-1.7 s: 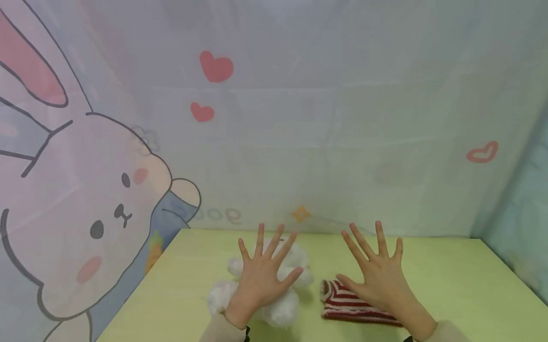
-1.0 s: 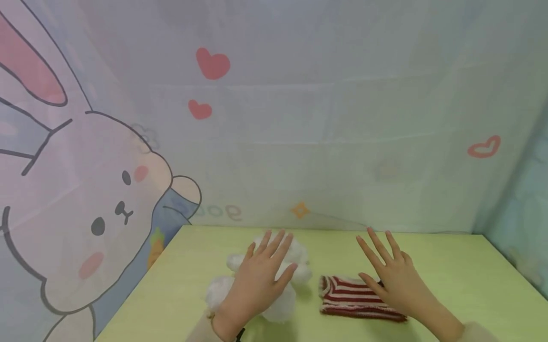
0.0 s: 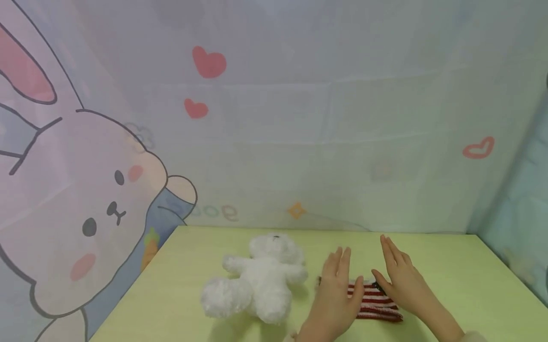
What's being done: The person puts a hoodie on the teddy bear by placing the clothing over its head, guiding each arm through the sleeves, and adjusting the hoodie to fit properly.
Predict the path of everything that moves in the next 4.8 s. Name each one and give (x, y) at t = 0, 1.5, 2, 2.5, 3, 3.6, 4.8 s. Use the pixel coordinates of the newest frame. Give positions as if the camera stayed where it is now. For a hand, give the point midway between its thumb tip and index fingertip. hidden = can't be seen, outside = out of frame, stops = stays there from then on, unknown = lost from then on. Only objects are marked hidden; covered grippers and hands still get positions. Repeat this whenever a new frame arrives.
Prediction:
red and white striped sweater: (368, 300) (359, 305) (368, 292) (380, 268) (376, 266) (329, 260) (265, 235)
left hand: (347, 254) (329, 283) (331, 267) (355, 270) (338, 261) (288, 248) (239, 228)
right hand: (370, 248) (373, 287) (375, 267) (383, 240) (390, 223) (355, 226) (292, 228)

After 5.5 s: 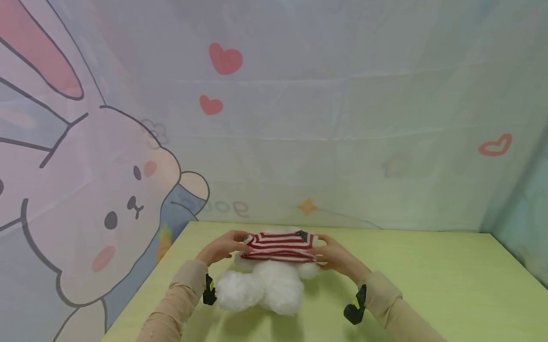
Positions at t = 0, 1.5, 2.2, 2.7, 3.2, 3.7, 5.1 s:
white teddy bear: (275, 272) (341, 271) (341, 274) (341, 273) (340, 274) (341, 274) (345, 270)
red and white striped sweater: (279, 246) (340, 251) (339, 256) (338, 258) (336, 261) (338, 258) (346, 167)
left hand: (254, 238) (310, 239) (308, 227) (319, 251) (318, 252) (318, 253) (322, 249)
right hand: (306, 238) (359, 232) (363, 235) (356, 248) (349, 265) (349, 248) (352, 151)

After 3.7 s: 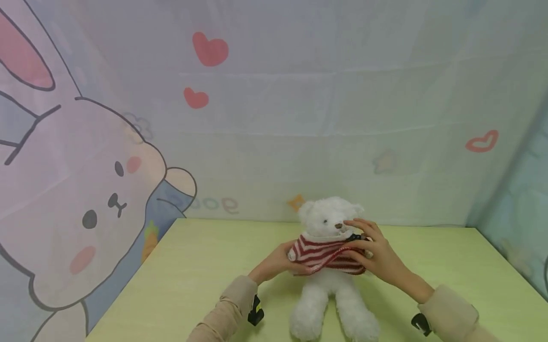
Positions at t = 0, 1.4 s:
red and white striped sweater: (326, 256) (335, 164)
right hand: (338, 245) (341, 147)

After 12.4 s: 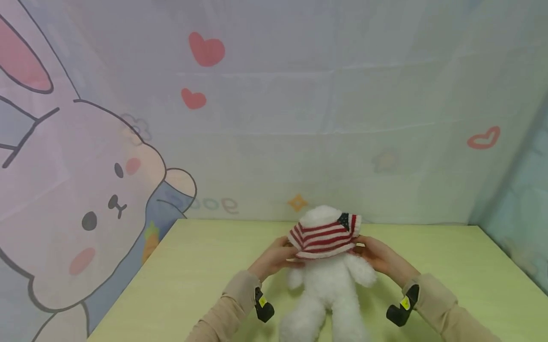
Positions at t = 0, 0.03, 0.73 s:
white teddy bear: (328, 277) (328, 277) (343, 268)
red and white striped sweater: (325, 237) (325, 238) (344, 232)
left hand: (300, 240) (300, 239) (323, 241)

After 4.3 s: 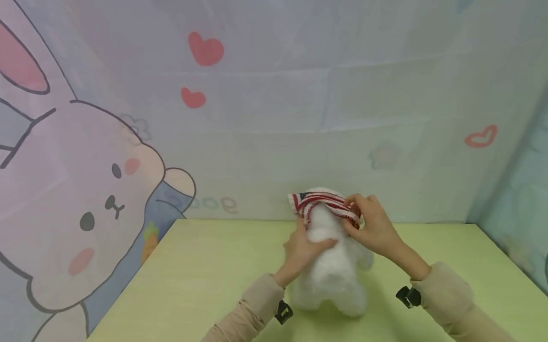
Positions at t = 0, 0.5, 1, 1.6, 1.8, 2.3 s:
white teddy bear: (330, 256) (332, 251) (334, 252) (346, 250) stops
red and white striped sweater: (325, 201) (324, 202) (332, 212) (349, 215) (347, 218) (348, 220)
left hand: (313, 221) (320, 216) (323, 219) (333, 218) (314, 207) (314, 217)
right hand: (339, 210) (325, 210) (330, 227) (343, 187) (341, 192) (348, 192)

